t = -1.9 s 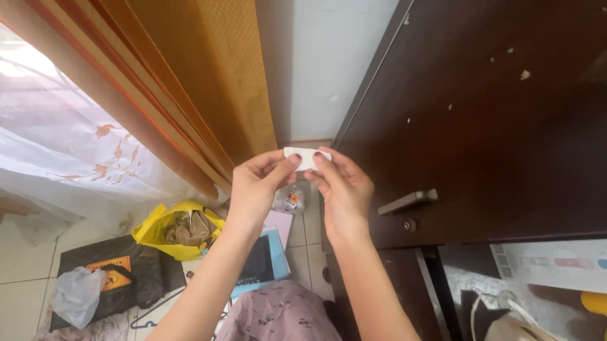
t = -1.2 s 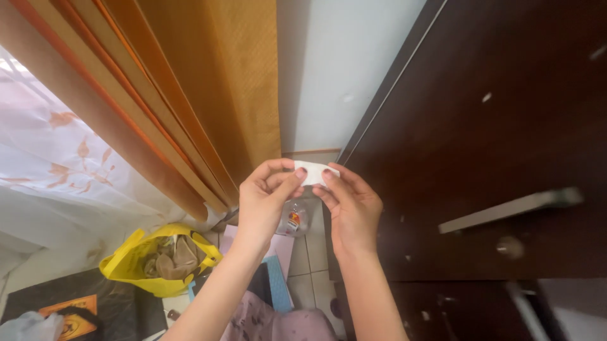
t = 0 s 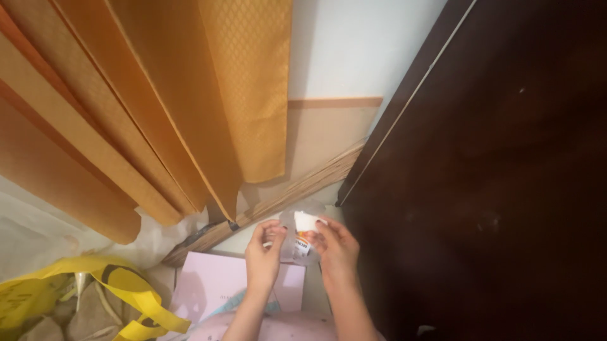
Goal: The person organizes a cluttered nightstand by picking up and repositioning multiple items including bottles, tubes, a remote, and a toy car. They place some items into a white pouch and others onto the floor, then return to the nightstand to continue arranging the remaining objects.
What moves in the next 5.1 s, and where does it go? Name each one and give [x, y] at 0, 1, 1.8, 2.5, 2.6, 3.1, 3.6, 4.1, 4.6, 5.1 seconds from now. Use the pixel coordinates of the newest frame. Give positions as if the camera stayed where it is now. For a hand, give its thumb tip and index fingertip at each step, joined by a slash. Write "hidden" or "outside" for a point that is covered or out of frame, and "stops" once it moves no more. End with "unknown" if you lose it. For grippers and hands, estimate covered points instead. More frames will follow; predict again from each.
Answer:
clear plastic bag with orange label: [297, 239] [302, 233] [313, 229] [313, 229] [313, 229] [313, 229] [313, 229] [313, 229] hidden hidden
left hand: [284, 232]/[280, 222] [280, 239]/[269, 222] [283, 242]/[267, 223] [305, 250]/[289, 221] [338, 285]/[345, 251] [307, 240]/[281, 208] [313, 272]/[315, 258] [440, 312]/[446, 272] unknown
right hand: [319, 224]/[320, 219] [313, 236]/[315, 225] [325, 235]/[332, 213] [323, 232]/[318, 224] [323, 232]/[300, 229] [384, 227]/[358, 207] outside unknown

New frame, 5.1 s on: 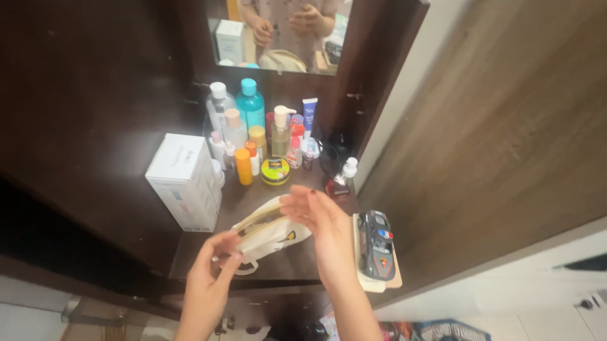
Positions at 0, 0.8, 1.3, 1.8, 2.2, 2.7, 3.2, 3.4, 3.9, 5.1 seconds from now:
white zippered pouch: [270, 230] [282, 227] [273, 230] [245, 236] [235, 227] [244, 223] [242, 221] [239, 220] [247, 231] [274, 246]
left hand: [239, 256]/[234, 236] [284, 237]/[266, 212] [259, 243]/[251, 221] [243, 250]/[230, 231] [232, 239]/[223, 230] [252, 259]/[221, 222] [245, 254]/[225, 219] [239, 256]/[222, 221] [238, 264]/[229, 242] [273, 195]/[279, 188]
right hand: [313, 195]/[293, 191] [321, 220]/[309, 186] [299, 200]/[291, 190] [249, 190]/[237, 184] [238, 186]/[227, 178] [258, 191]/[263, 188] [241, 213]/[259, 197] [232, 217]/[247, 198] [255, 176]/[257, 181] [288, 187]/[287, 185]

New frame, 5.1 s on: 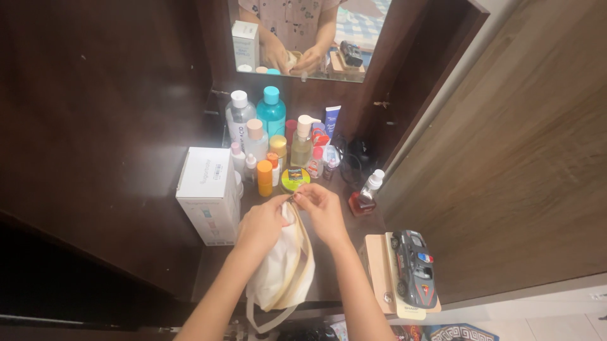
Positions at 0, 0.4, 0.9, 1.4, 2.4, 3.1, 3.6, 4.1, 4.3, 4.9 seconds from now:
white zippered pouch: [284, 260] [279, 254] [282, 245] [271, 246] [250, 223] stops
small green spray bottle with white cap: [375, 180] [375, 180] [375, 180] [375, 180] [375, 180] [375, 180] [371, 170] [367, 159] [354, 154] [344, 145]
dark red perfume bottle: [361, 203] [361, 203] [361, 203] [361, 203] [361, 203] [361, 203] [375, 182] [361, 176] stops
left hand: [280, 206]/[287, 196] [289, 194]/[293, 196] [281, 188]/[285, 189] [236, 229]/[207, 212] [288, 239]/[259, 205] [352, 210]/[335, 173] [351, 214]/[341, 185] [339, 215]/[329, 186] stops
right hand: [297, 196]/[296, 194] [299, 209]/[300, 202] [275, 311]/[272, 305] [262, 270]/[294, 222] [284, 207]/[290, 174] [376, 170]/[372, 140] [374, 188]/[361, 157] [360, 176]/[358, 160] [352, 166]/[348, 150] [344, 159]/[339, 141]

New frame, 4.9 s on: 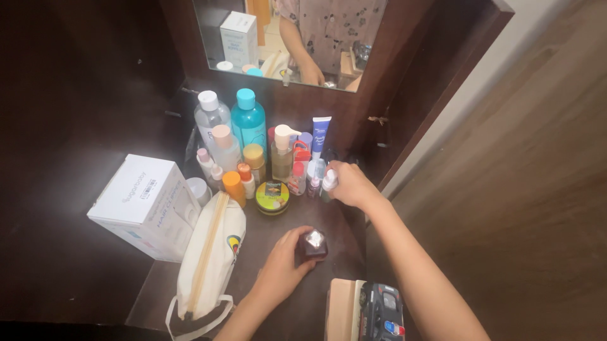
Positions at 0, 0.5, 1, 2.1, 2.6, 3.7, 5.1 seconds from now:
dark red perfume bottle: [314, 244] [314, 246] [311, 230] [307, 217] [304, 212] [299, 203] [305, 200]
black toy police car: [384, 315] [384, 315] [384, 315] [384, 315] [384, 315] [384, 315] [373, 302]
left hand: [313, 265]/[308, 230] [310, 267]/[307, 232] [308, 251]/[304, 218] [302, 236]/[296, 205] [291, 239]/[290, 213] [295, 239]/[285, 213] outside/[319, 262]
right hand: [330, 197]/[328, 176] [331, 192]/[326, 174] [328, 205]/[320, 173] [310, 236]/[306, 208] [306, 229]/[303, 209] [304, 221]/[317, 213] [413, 298]/[383, 273]

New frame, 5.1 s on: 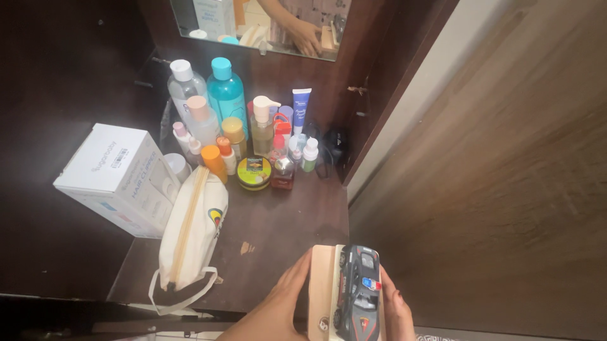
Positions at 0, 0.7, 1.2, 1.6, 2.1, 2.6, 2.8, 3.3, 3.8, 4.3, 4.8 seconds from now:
peach square box: [332, 294] [329, 287] [329, 283] [328, 284] [318, 281] [303, 254] [301, 257] [301, 255] [302, 236] [302, 238] [296, 241]
black toy police car: [359, 293] [353, 286] [355, 282] [356, 280] [344, 267] [329, 234] [330, 230] [336, 231] [365, 224] [364, 223] [373, 262]
cream remote control: [338, 296] [331, 296] [336, 283] [335, 280] [325, 268] [315, 237] [316, 231] [321, 232] [349, 233] [352, 235] [353, 268]
left hand: [324, 340]/[307, 250] [329, 330]/[305, 241] [333, 332]/[301, 238] [336, 329]/[307, 240] [324, 330]/[294, 232] [299, 289]/[272, 227] [303, 305]/[264, 254] [324, 288]/[260, 234] [290, 278]/[267, 231] [282, 253]/[266, 222] [262, 234]/[256, 216]
right hand: [400, 290]/[371, 264] [386, 287]/[380, 260] [316, 317]/[377, 247] [327, 316]/[359, 258] [321, 300]/[345, 249] [315, 265]/[330, 220] [315, 254]/[333, 213] [318, 256]/[337, 214] [344, 247]/[374, 212] [352, 245]/[369, 217] [348, 275]/[385, 257]

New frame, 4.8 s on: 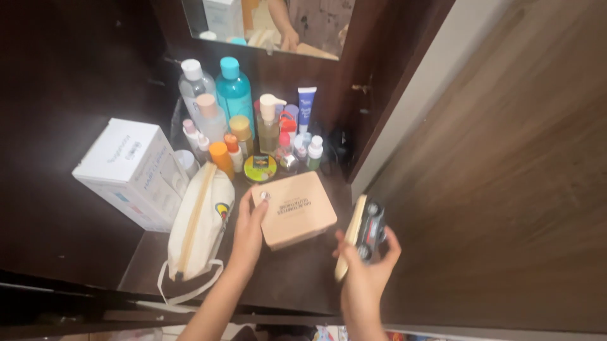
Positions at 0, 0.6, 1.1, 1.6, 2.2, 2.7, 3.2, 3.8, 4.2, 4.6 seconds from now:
peach square box: [294, 209] [315, 193] [327, 169] [337, 165] [331, 163] [314, 158] stops
black toy police car: [371, 230] [387, 171] [383, 219] [388, 194] [376, 183] [371, 170] [316, 181] [358, 180] [357, 184] [343, 185]
cream remote control: [351, 236] [367, 182] [362, 224] [369, 199] [358, 189] [352, 179] [298, 194] [279, 198] [263, 207] [247, 204]
left hand: [262, 203]/[257, 188] [295, 240]/[275, 190] [341, 227]/[280, 153] [318, 196]/[304, 165] [311, 194]/[295, 169] [302, 192]/[287, 165] [291, 193]/[303, 178] [272, 196]/[281, 182] [265, 214]/[257, 180] [249, 211]/[237, 178]
right hand: [346, 243]/[384, 227] [362, 192]/[395, 165] [354, 233]/[402, 211] [359, 208]/[404, 188] [352, 201]/[396, 175] [343, 192]/[393, 159] [292, 209]/[331, 165] [343, 198]/[373, 167] [346, 199]/[373, 170] [332, 202]/[358, 171]

